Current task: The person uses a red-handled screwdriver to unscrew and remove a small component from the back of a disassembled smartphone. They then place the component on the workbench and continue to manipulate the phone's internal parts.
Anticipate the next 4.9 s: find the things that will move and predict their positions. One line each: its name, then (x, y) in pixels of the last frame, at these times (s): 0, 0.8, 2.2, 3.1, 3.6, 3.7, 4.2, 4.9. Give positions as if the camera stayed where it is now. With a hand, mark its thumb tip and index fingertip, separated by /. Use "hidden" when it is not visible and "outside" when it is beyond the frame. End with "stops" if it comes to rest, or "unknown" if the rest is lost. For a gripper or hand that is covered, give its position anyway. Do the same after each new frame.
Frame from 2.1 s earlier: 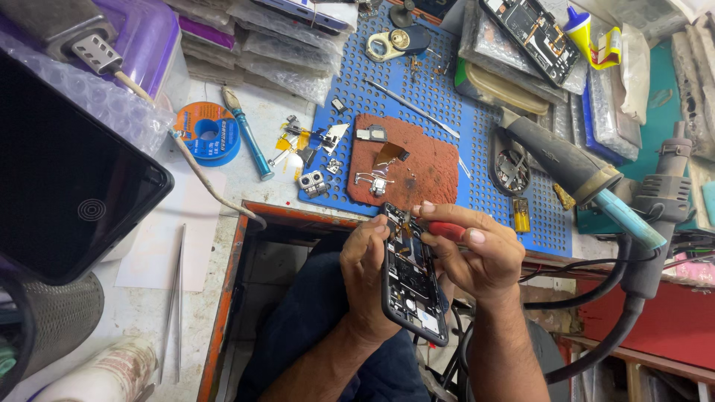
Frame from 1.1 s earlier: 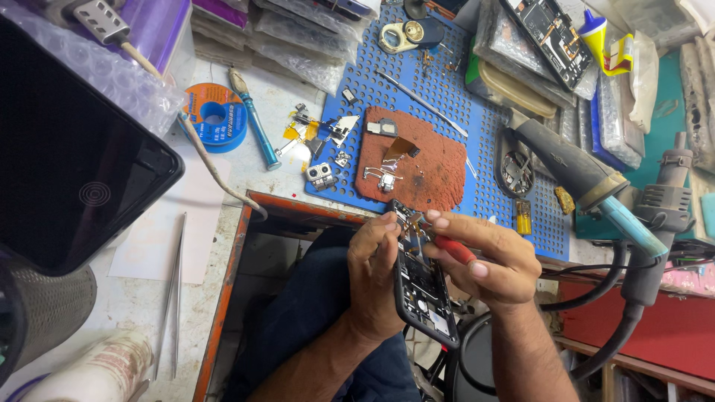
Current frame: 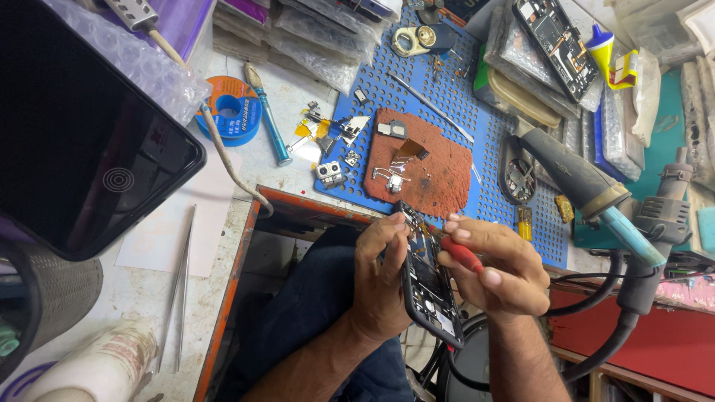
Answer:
red-handled screwdriver: (454, 249) (456, 243) (353, 161) (423, 147) (420, 135) (416, 126) (424, 122) (501, 203)
flex cable assembly with copper foil: (401, 164) (401, 164) (403, 169) (410, 174) (403, 171) (398, 173) (391, 181) (393, 180)
left hand: (429, 257)/(401, 233) (427, 256)/(401, 234) (449, 265)/(391, 228) (453, 265)/(395, 223) stops
right hand: (442, 255)/(491, 266) (463, 243)/(498, 251) (442, 184)/(448, 167) (416, 168)/(447, 102) (417, 157)/(425, 113) (411, 161)/(400, 135) (393, 176)/(403, 142) (489, 216)/(590, 218)

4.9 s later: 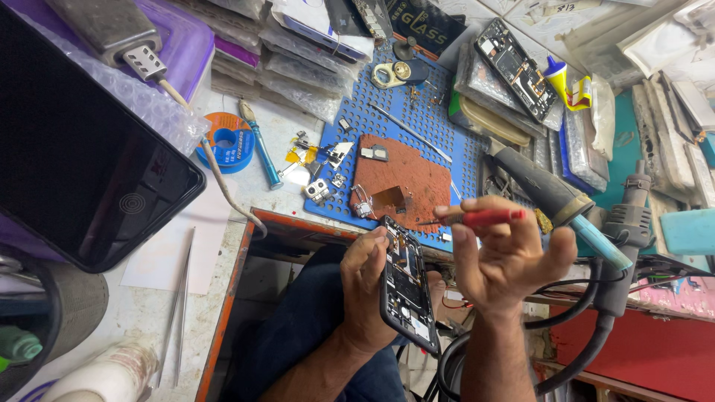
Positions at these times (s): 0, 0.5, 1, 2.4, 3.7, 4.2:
red-handled screwdriver: (475, 218) (450, 253) (443, 247) (434, 257) (434, 255) (441, 253)
left hand: (444, 280)/(379, 242) (423, 272)/(383, 242) (426, 273)/(380, 240) (419, 272)/(381, 239) (422, 270)/(380, 240) (426, 272)/(382, 242)
right hand: (467, 230)/(548, 227) (440, 255)/(487, 261) (432, 250)/(472, 253) (427, 282)/(452, 269) (425, 263)/(452, 265) (435, 257)/(468, 259)

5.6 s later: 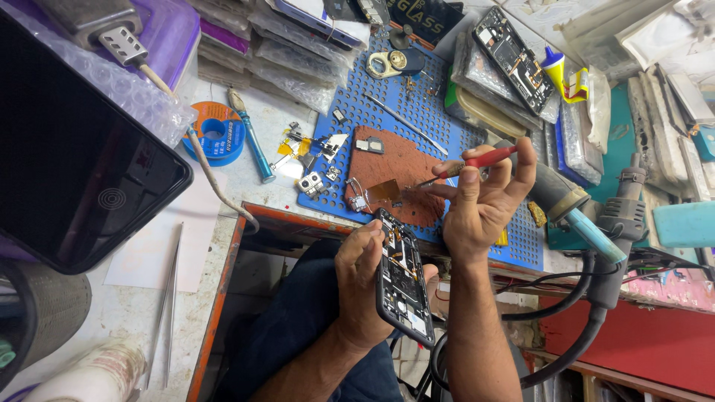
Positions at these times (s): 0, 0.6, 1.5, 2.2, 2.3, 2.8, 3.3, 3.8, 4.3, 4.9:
red-handled screwdriver: (471, 164) (449, 183) (450, 183) (449, 186) (450, 184) (449, 185) (499, 179) (496, 169) (490, 169) (489, 166)
small square metal component: hidden (402, 207) (401, 206) (400, 205) (400, 203) (400, 201) (443, 190) (435, 189) stops
right hand: (468, 169)/(522, 143) (445, 186)/(488, 158) (443, 186)/(490, 160) (441, 186)/(487, 162) (442, 184)/(488, 163) (438, 184)/(487, 163) (491, 186)/(549, 166) (440, 186)/(479, 154) (434, 190)/(493, 140) (434, 186)/(497, 136)

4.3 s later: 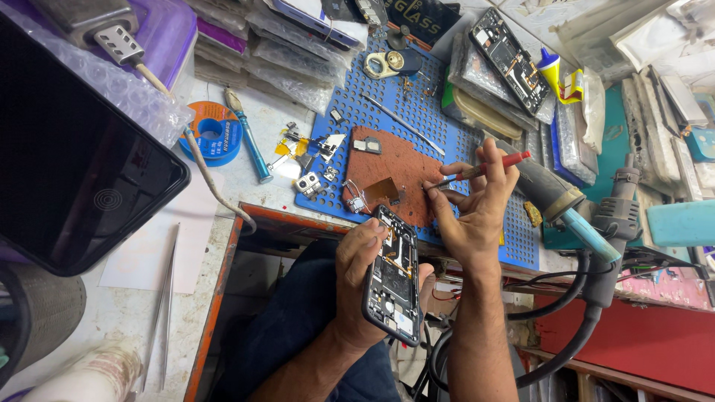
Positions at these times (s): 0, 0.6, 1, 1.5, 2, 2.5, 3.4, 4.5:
disassembled black smartphone: (393, 276) (392, 276) (392, 275) (391, 275) (392, 274) (391, 275) (393, 274) (403, 248)
red-handled screwdriver: (486, 169) (486, 166) (495, 168) (482, 169) (484, 171) (475, 171) (476, 175) (465, 189)
left hand: (429, 268)/(378, 239) (428, 267)/(378, 238) (428, 267)/(378, 236) (428, 269)/(376, 236) (429, 272)/(377, 239) (428, 270)/(376, 237) (430, 272)/(375, 238) (424, 282)/(394, 183)
right hand: (431, 189)/(490, 140) (431, 186)/(494, 136) (473, 179)/(505, 145) (454, 180)/(536, 160) (457, 183)/(540, 169) (446, 183)/(525, 167) (449, 187)/(526, 174) (436, 207)/(521, 177)

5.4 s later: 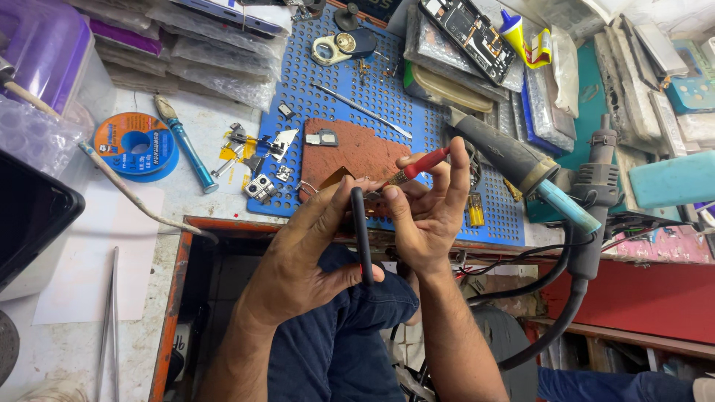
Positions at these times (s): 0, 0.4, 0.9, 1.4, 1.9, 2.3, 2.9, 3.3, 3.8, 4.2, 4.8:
disassembled black smartphone: (362, 237) (362, 235) (364, 236) (365, 230) (365, 230) (365, 230) (367, 220) (375, 222) (372, 219) stops
red-handled screwdriver: (414, 169) (409, 175) (410, 173) (399, 179) (393, 187) (399, 197) (407, 195) (419, 197) (409, 193) (415, 199) (414, 206)
left hand: (383, 281)/(351, 181) (386, 279)/(355, 177) (388, 283)/(357, 178) (389, 276)/(362, 177) (386, 278)/(365, 182) (388, 278)/(366, 183) (391, 274)/(372, 177) stops
right hand: (392, 190)/(462, 145) (388, 198)/(455, 154) (391, 196)/(455, 151) (379, 198)/(427, 154) (382, 196)/(409, 168) (382, 202)/(426, 187) (394, 205)/(433, 193) (399, 214)/(452, 201) (398, 205)/(429, 190) (397, 211)/(435, 191) (395, 209)/(437, 201)

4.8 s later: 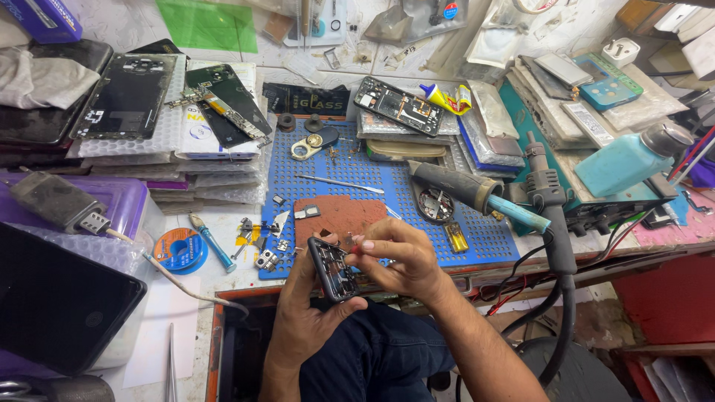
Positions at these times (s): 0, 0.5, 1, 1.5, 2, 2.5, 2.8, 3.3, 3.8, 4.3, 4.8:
disassembled black smartphone: (333, 269) (334, 269) (335, 270) (334, 271) (332, 271) (335, 273) (332, 273) (334, 273) (331, 286) (327, 325) (327, 329)
red-handled screwdriver: (356, 250) (356, 249) (356, 249) (354, 249) (352, 249) (353, 252) (350, 253) (351, 254) (392, 236) (429, 218) (422, 193)
small square metal component: hidden hidden hidden hidden hidden hidden hidden hidden (361, 242) (391, 231) (391, 220)
left hand: (364, 306)/(329, 240) (366, 306)/(328, 238) (366, 308)/(325, 239) (365, 307)/(322, 236) (364, 308)/(319, 237) (367, 307)/(325, 238) (365, 308)/(321, 238) (366, 308)/(320, 240) (368, 310)/(309, 246) (373, 312)/(303, 298) (376, 318)/(303, 312)
right hand: (351, 257)/(362, 242) (356, 258)/(366, 243) (350, 261)/(366, 247) (354, 257)/(357, 242) (356, 260)/(358, 242) (350, 259)/(355, 247) (354, 262)/(357, 247) (356, 259)/(355, 249) (396, 246)/(421, 223) (432, 225)/(463, 199) (424, 197)/(449, 168)

